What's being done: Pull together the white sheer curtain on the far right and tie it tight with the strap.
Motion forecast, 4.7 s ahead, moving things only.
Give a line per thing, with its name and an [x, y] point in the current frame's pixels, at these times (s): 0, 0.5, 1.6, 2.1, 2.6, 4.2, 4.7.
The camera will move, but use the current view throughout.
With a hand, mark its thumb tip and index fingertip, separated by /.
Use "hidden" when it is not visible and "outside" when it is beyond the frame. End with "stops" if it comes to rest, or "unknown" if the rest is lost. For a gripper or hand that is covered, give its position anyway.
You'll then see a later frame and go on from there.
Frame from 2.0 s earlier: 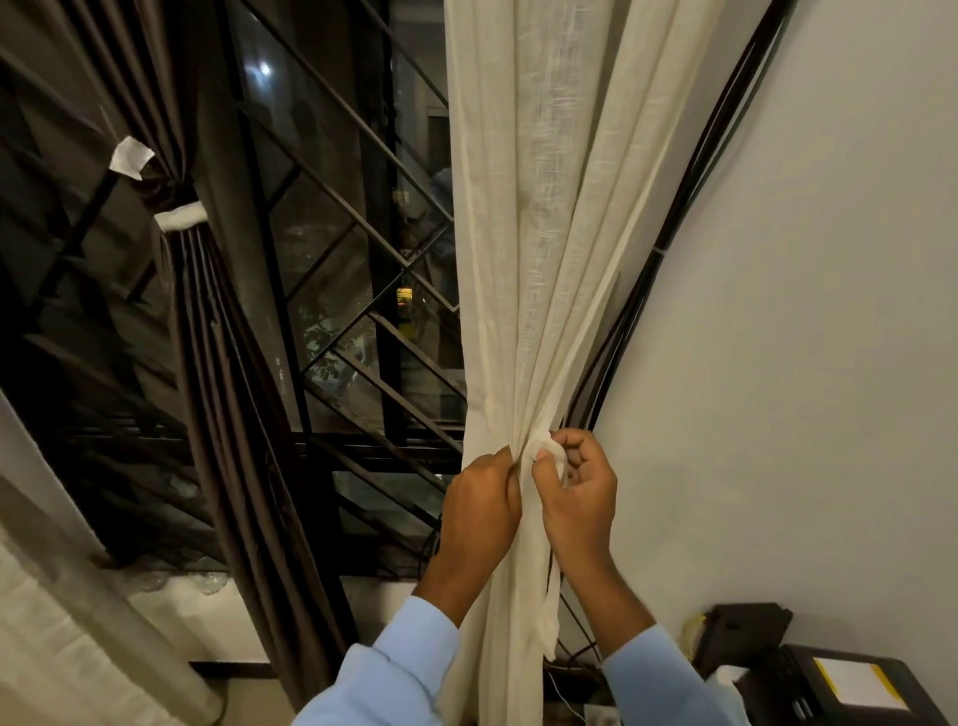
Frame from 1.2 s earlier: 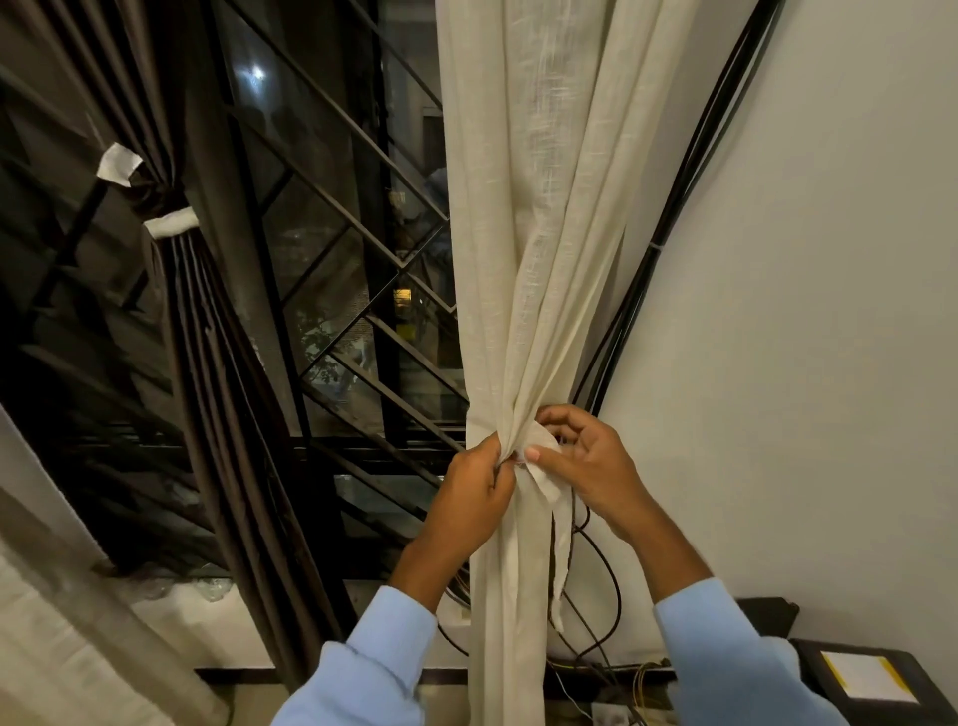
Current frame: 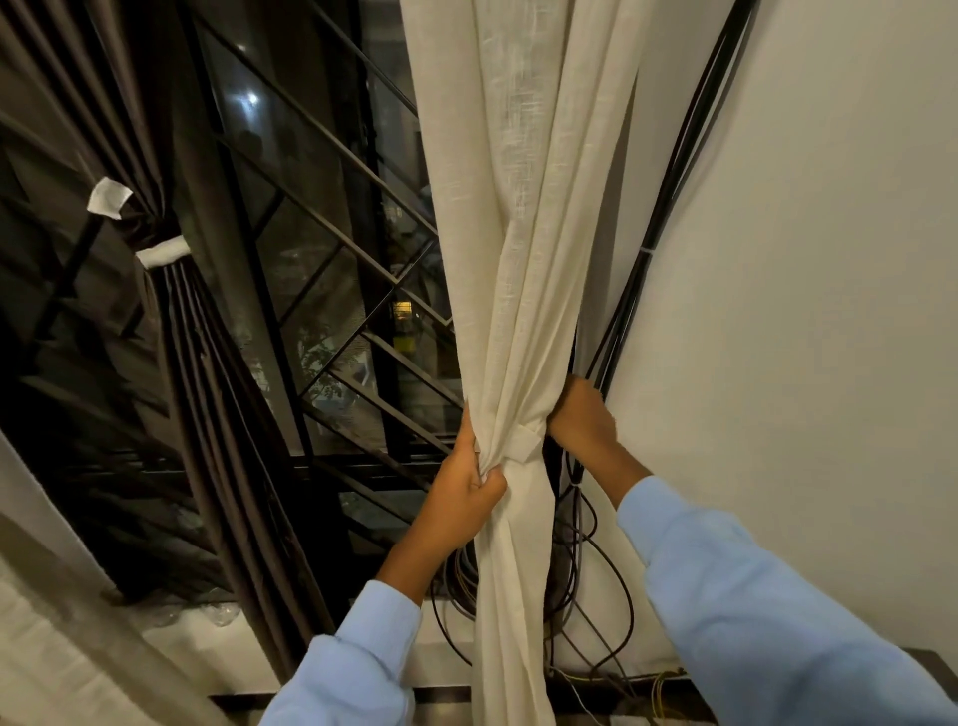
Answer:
white sheer curtain: [518, 352] [520, 350] [549, 345] [542, 349] [536, 344] [550, 347] [549, 356]
white fabric curtain strap: [524, 440] [515, 441] [485, 433] [533, 449] [540, 465] [543, 452] [544, 458]
left hand: [504, 465]/[483, 403] [496, 450]/[469, 415] [461, 431]/[461, 432] [537, 450]/[530, 478] [553, 417]/[491, 360] [554, 422]/[553, 388] [537, 448]/[548, 421]
right hand: [548, 406]/[544, 414] [542, 411]/[498, 418] [522, 440]/[550, 408] unknown

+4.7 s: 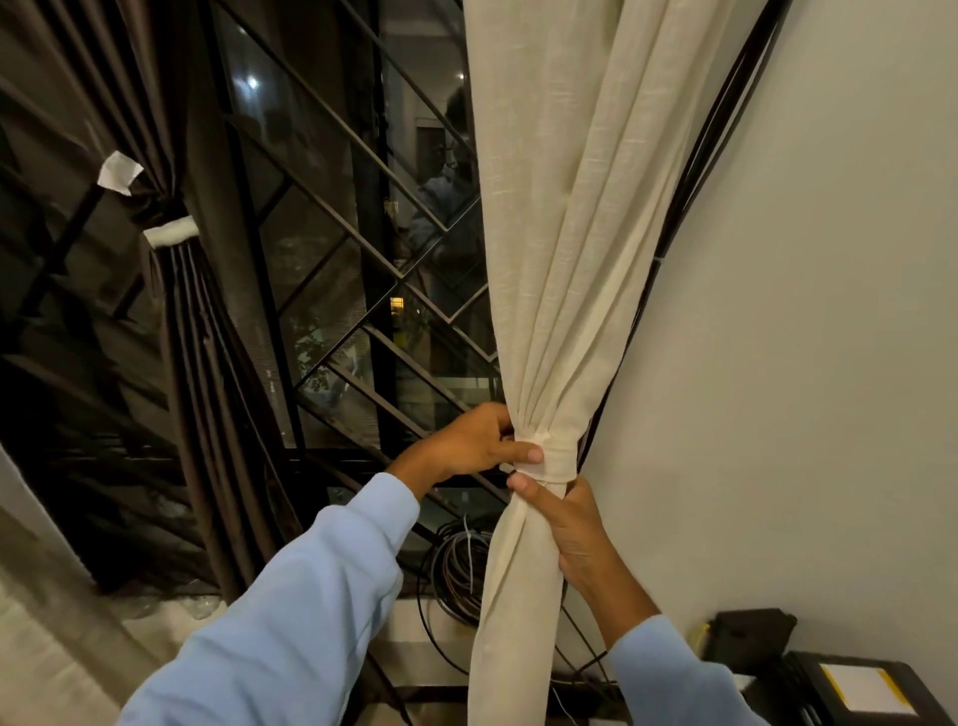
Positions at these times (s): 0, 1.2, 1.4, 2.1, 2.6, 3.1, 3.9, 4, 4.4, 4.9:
white sheer curtain: [557, 359] [565, 358] [566, 355] [549, 337] [548, 338] [537, 328] [551, 332] [550, 333] [540, 336] [544, 341]
white fabric curtain strap: [548, 461] [553, 453] [550, 448] [539, 471] [563, 441] [566, 435] [550, 425] [548, 425] [535, 434] [531, 442]
left hand: [541, 451]/[553, 424] [505, 460]/[501, 460] [520, 455]/[510, 466] [575, 403]/[520, 355] [546, 414]/[511, 384] [553, 414]/[550, 401] [535, 436]/[542, 421] [531, 434]/[541, 419] [543, 449]/[542, 424] [538, 459]/[530, 421]
right hand: [507, 484]/[516, 459] [545, 462]/[584, 465] [543, 454]/[587, 456] [535, 480]/[536, 461] [590, 440]/[577, 424] [583, 433]/[563, 419] [564, 407]/[558, 393] [557, 406]/[558, 389] [552, 430]/[541, 408] [544, 435]/[542, 436]

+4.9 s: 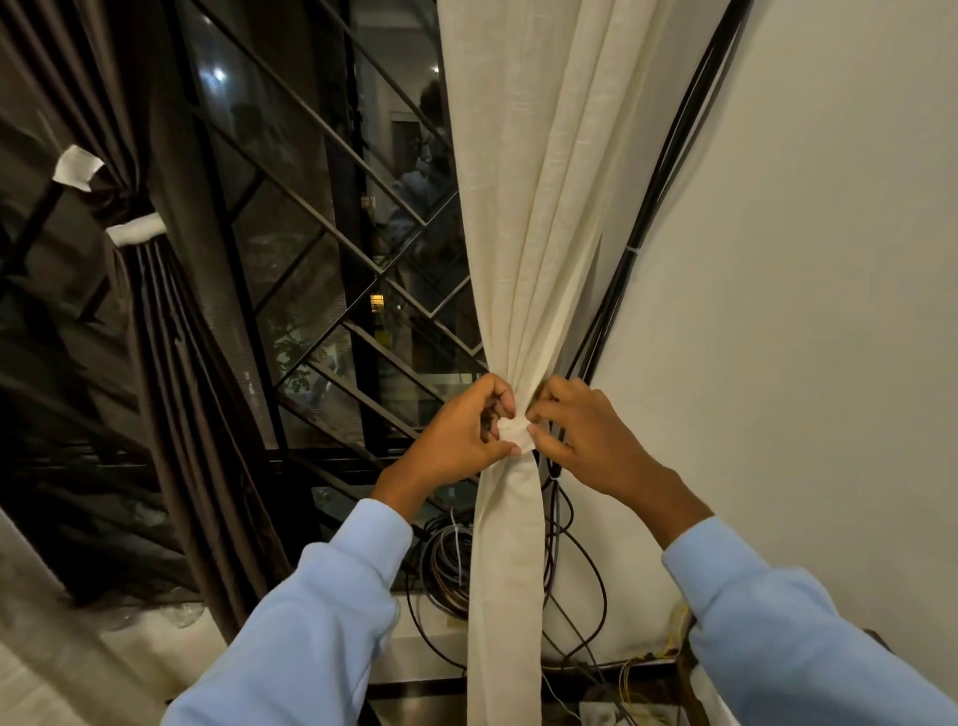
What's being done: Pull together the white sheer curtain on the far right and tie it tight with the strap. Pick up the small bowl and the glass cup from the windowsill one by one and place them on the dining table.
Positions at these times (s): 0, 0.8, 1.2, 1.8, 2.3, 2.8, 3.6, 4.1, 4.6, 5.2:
left hand: [523, 449]/[514, 412] [533, 432]/[516, 391] [526, 441]/[505, 400] [501, 478]/[498, 482] [473, 565]/[467, 579] [316, 665]/[322, 661] outside/[76, 724] [130, 651]/[137, 646] [204, 645]/[212, 640] [230, 623]/[232, 616]
right hand: [528, 425]/[526, 427] [529, 404]/[527, 401] [527, 432]/[517, 423] [517, 486]/[530, 471] [496, 542]/[498, 559] [345, 647]/[336, 662] outside [147, 640]/[160, 624] [247, 624]/[247, 622] [271, 608]/[279, 607]

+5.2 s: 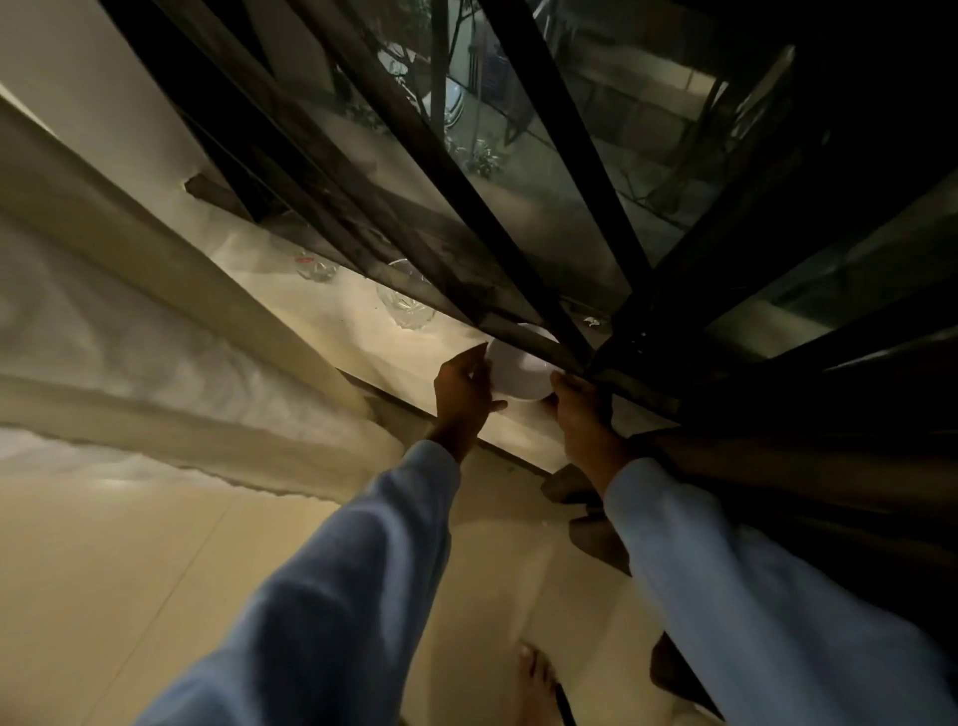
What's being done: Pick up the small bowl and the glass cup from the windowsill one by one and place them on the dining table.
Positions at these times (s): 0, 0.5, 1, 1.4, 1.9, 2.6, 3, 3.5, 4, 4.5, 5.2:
small white bowl: [522, 364] [420, 432] hidden hidden hidden hidden hidden hidden hidden hidden hidden
left hand: [484, 369]/[483, 352] [370, 463]/[380, 430] unknown
right hand: [553, 376]/[556, 374] [475, 434]/[474, 415] unknown

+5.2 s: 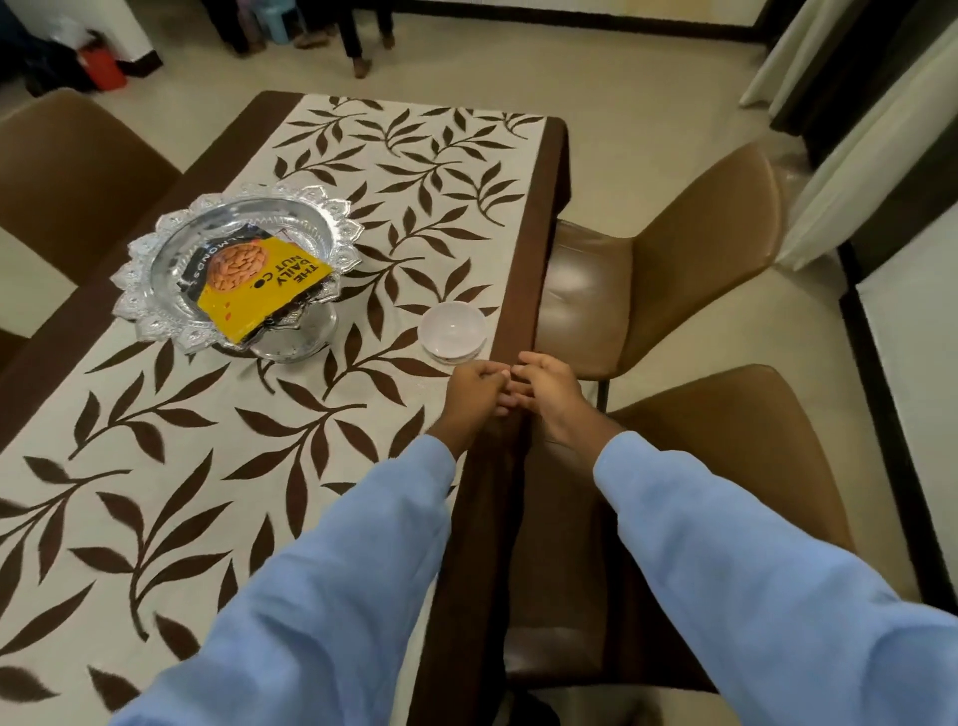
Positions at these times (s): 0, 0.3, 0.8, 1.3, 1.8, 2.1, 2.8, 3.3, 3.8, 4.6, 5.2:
left hand: [503, 374]/[512, 375] [663, 406]/[669, 411] outside outside outside outside outside outside outside outside outside
right hand: [519, 370]/[519, 356] [666, 404]/[661, 388] outside outside outside outside outside outside outside outside outside

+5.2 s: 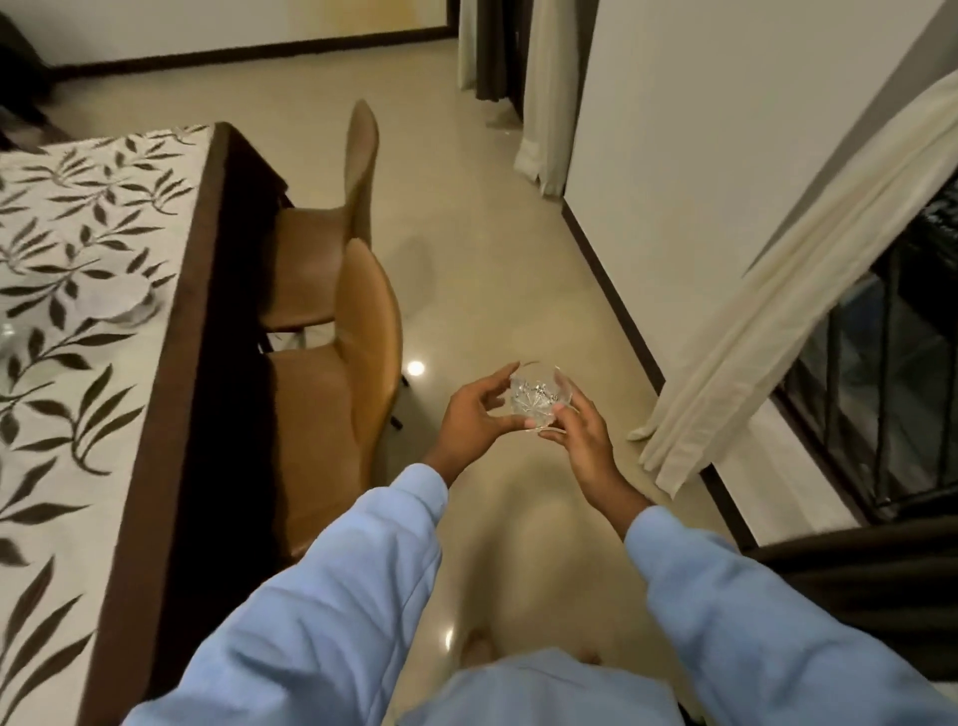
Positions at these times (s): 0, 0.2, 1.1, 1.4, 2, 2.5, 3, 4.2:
clear glass cup: [536, 395] [498, 394] [70, 517] [4, 510] [26, 460] [26, 460] [24, 461] hidden
left hand: [537, 426]/[518, 366] [494, 413]/[474, 369] [35, 532]/[56, 493] outside [28, 488]/[16, 445] [6, 490]/[17, 442] [25, 517]/[30, 493] [565, 624]/[571, 583]
right hand: [555, 404]/[552, 372] [516, 402]/[516, 370] [77, 538]/[130, 478] [18, 545]/[60, 476] [47, 487]/[81, 435] [69, 482]/[89, 437] [77, 484]/[119, 447] [586, 631]/[627, 603]

